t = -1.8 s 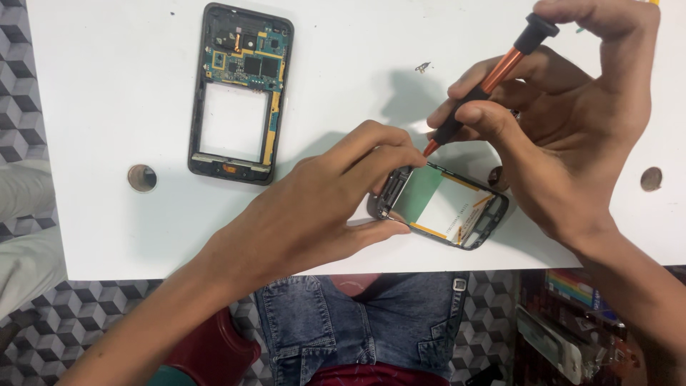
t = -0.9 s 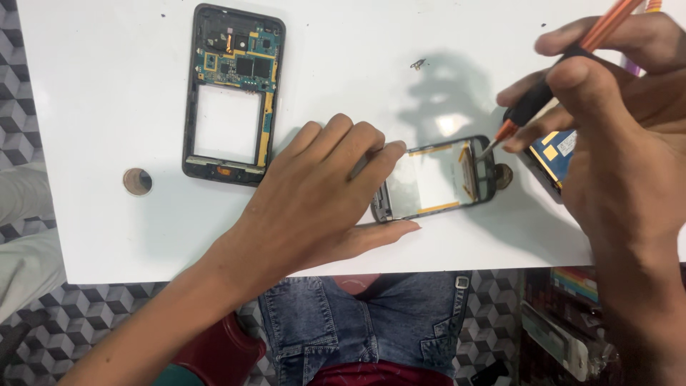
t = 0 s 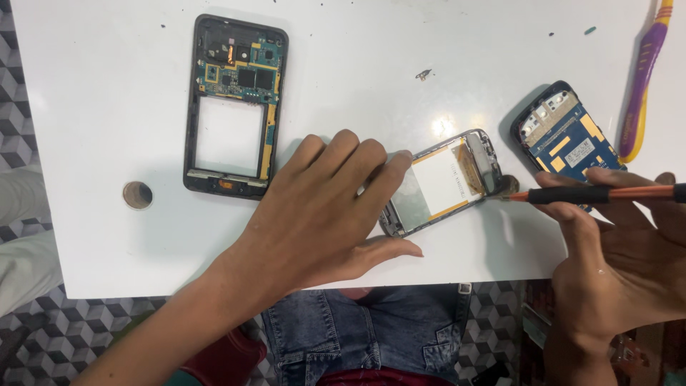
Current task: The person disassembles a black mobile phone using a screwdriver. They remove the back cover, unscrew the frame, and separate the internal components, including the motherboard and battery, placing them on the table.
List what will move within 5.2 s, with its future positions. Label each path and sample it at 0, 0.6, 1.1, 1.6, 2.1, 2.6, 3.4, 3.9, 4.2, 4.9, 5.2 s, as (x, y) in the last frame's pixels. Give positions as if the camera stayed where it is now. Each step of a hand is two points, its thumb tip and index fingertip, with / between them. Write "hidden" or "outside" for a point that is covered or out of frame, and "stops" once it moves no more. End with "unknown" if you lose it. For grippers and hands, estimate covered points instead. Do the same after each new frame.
orange and black screwdriver: (600, 194) (573, 242) (540, 282) (583, 266) (588, 246) (588, 230) (576, 273) (617, 218) (622, 192) (603, 148) (599, 130)
phone front frame with display: (439, 182) (435, 184) (433, 185) (437, 190) (434, 189) (433, 190) (436, 191) (441, 200) stops
grey plastic button strip: (485, 161) (479, 161) (477, 163) (481, 169) (477, 167) (476, 168) (479, 168) (488, 186) stops
left hand: (417, 263)/(395, 159) (417, 255)/(391, 161) (413, 254)/(391, 164) (414, 256)/(391, 168) (414, 255)/(390, 168) (414, 256)/(390, 170) (414, 254)/(392, 170) (409, 246)/(406, 178) (412, 248)/(409, 179) (411, 257)/(404, 181) (413, 258)/(409, 183)
right hand: (576, 195)/(608, 187) (535, 223)/(567, 189) (613, 330)/(549, 273) (561, 290)/(554, 255) (576, 271)/(589, 231) (554, 245)/(542, 197) (555, 300)/(570, 251) (596, 233)/(619, 219) (602, 209)/(621, 192) (576, 158)/(578, 152) (576, 149)/(581, 124)

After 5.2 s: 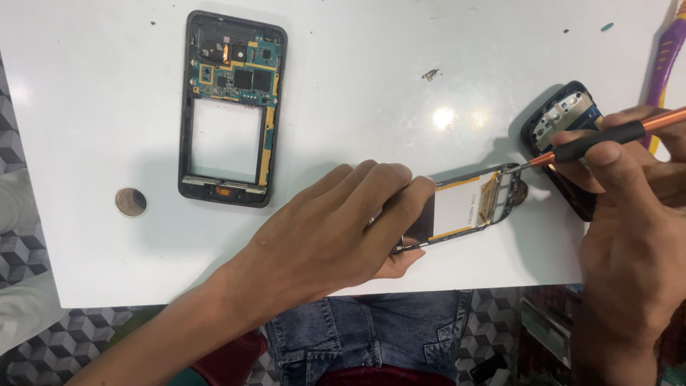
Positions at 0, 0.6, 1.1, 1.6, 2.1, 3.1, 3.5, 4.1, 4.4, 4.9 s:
orange and black screwdriver: (624, 132) (626, 200) (592, 233) (579, 199) (624, 266) (590, 246) (616, 220) (589, 225) (586, 207) (574, 190)
phone front frame with display: (450, 208) (451, 204) (454, 205) (447, 199) (440, 195) (451, 187) (435, 163) (435, 178) (433, 174) (425, 172)
grey plastic button strip: (503, 194) (504, 186) (496, 178) (489, 170) (480, 160) (458, 137) hidden hidden hidden hidden
left hand: (419, 264)/(416, 187) (426, 259)/(410, 186) (422, 264)/(404, 183) (418, 253)/(405, 181) (442, 276)/(414, 183) (416, 228)/(424, 209) (427, 192)/(437, 173) (456, 236)/(443, 156) (459, 232)/(439, 157) (454, 228)/(441, 152)
right hand: (597, 152)/(604, 125) (551, 197)/(637, 150) (510, 198)/(574, 160) (505, 181)/(544, 160) (602, 243)/(587, 229) (547, 236)/(563, 235) (604, 224)/(611, 213) (556, 221)/(576, 211) (559, 191)/(607, 198) (553, 185)/(664, 176)

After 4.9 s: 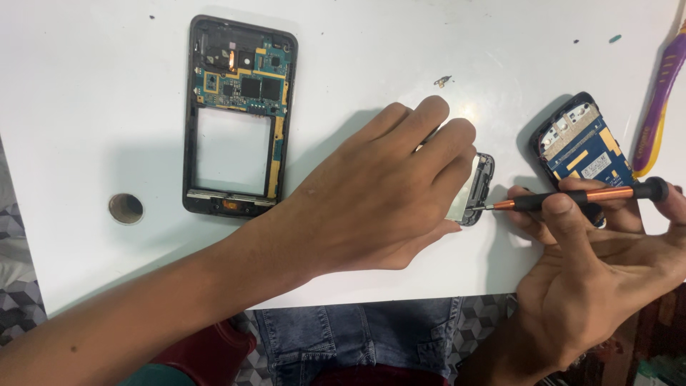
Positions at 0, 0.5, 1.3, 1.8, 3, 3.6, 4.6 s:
orange and black screwdriver: (573, 197) (574, 195) (582, 201) (623, 225) (620, 210) (566, 129) (646, 216)
phone front frame with display: (427, 177) (426, 173) (426, 174) (452, 185) (440, 187) (436, 187) (430, 187)
left hand: (455, 234)/(444, 157) (457, 230)/(449, 156) (458, 230)/(452, 144) (469, 198)/(510, 164) (464, 227)/(507, 144) (471, 192)/(498, 182) (402, 156)/(450, 136)
right hand: (553, 193)/(662, 186) (566, 193)/(666, 184) (568, 203)/(657, 196) (623, 227)/(644, 234) (602, 203)/(624, 192) (587, 146)/(613, 102) (681, 224)/(639, 218)

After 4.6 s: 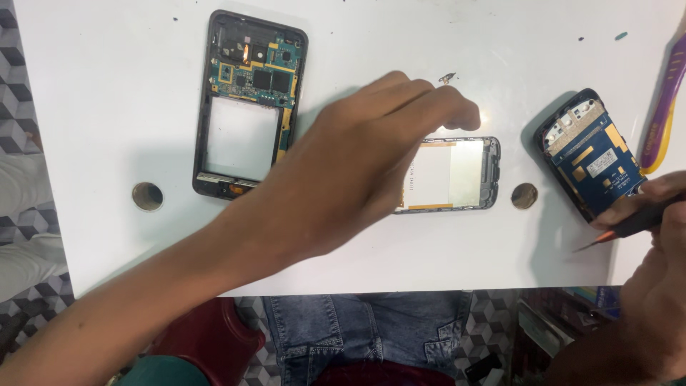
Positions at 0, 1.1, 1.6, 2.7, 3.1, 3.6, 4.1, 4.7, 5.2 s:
orange and black screwdriver: (656, 214) (623, 232) (562, 264) (518, 272) (517, 266) (565, 237) (545, 235) (494, 253) (506, 257)
phone front frame with display: (437, 175) (450, 125) (441, 126) (439, 125) stops
grey plastic button strip: hidden (426, 188) (428, 187) (427, 186) (424, 185) (435, 162) (368, 52) (350, 51) (350, 51)
left hand: (411, 145)/(457, 125) (419, 163)/(388, 163) (420, 160)/(424, 144) (403, 163)/(404, 166) (421, 181)/(406, 173) (426, 167)/(419, 164) (353, 58)/(377, 37) (425, 241)/(467, 126) (434, 210)/(454, 123)
right hand: outside/(648, 216) (637, 233)/(622, 210) (588, 281)/(546, 235) (579, 301)/(517, 255) (584, 304)/(520, 252) (533, 236)/(657, 256) (519, 228)/(593, 228) (471, 238)/(513, 253) (488, 242)/(524, 262)

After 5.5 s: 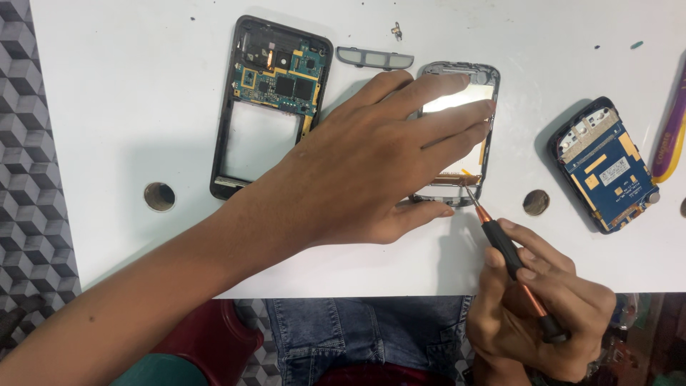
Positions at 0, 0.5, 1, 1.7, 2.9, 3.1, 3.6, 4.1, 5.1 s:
orange and black screwdriver: (514, 266) (496, 272) (504, 269) (510, 268) (605, 292) (596, 288) (605, 279) outside (597, 238)
phone front frame with display: (453, 133) (453, 133) (453, 133) (453, 133) (425, 120) (430, 127) (501, 138) (515, 58) outside
phone body with blue circuit board: (605, 165) (605, 165) (605, 165) (605, 165) (605, 165) (605, 165) (605, 165) (605, 165) (578, 158)
left hand: (447, 216)/(472, 132) (446, 214)/(473, 135) (452, 212)/(476, 131) (451, 214)/(480, 131) (427, 58)/(450, 9) (431, 95)/(444, 3) (480, 153)/(531, 103) (485, 69)/(507, 76) (516, 216)/(652, 94)
right hand: (496, 249)/(533, 270) (474, 253)/(516, 283) (483, 247)/(519, 275) (490, 252)/(514, 267) (596, 283)/(656, 301) (583, 275)/(647, 298) (594, 263)/(655, 287) (650, 273)/outside (585, 230)/(597, 200)

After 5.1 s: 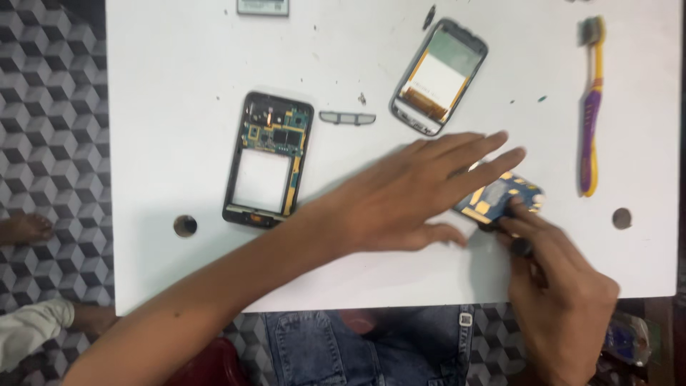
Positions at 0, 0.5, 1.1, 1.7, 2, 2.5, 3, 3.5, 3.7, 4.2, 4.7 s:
orange and black screwdriver: (521, 249) (588, 276) (570, 232) (558, 231) (588, 233) (547, 291) (553, 280) (578, 275) (582, 264) (513, 229) (524, 228)
phone body with blue circuit board: (498, 198) (454, 213) (459, 213) (459, 213) (455, 210) (443, 216) (443, 213) (447, 213) (449, 212) (447, 213) (448, 218)
left hand: (465, 240)/(514, 151) (435, 258)/(481, 164) (438, 240)/(467, 182) (431, 245)/(464, 188) (451, 239)/(460, 187) (440, 253)/(464, 187) (444, 248)/(460, 190) (441, 245)/(459, 181) (440, 250)/(476, 163) (387, 242)/(418, 170) (385, 233)/(411, 180)
right hand: (513, 245)/(512, 221) (636, 264)/(555, 240) (580, 230)/(612, 210) (576, 225)/(614, 203) (561, 236)/(665, 226) (532, 271)/(604, 306) (535, 267)/(609, 307) (563, 276)/(644, 293) (569, 261)/(619, 236) (462, 261)/(483, 197) (465, 257)/(486, 199)

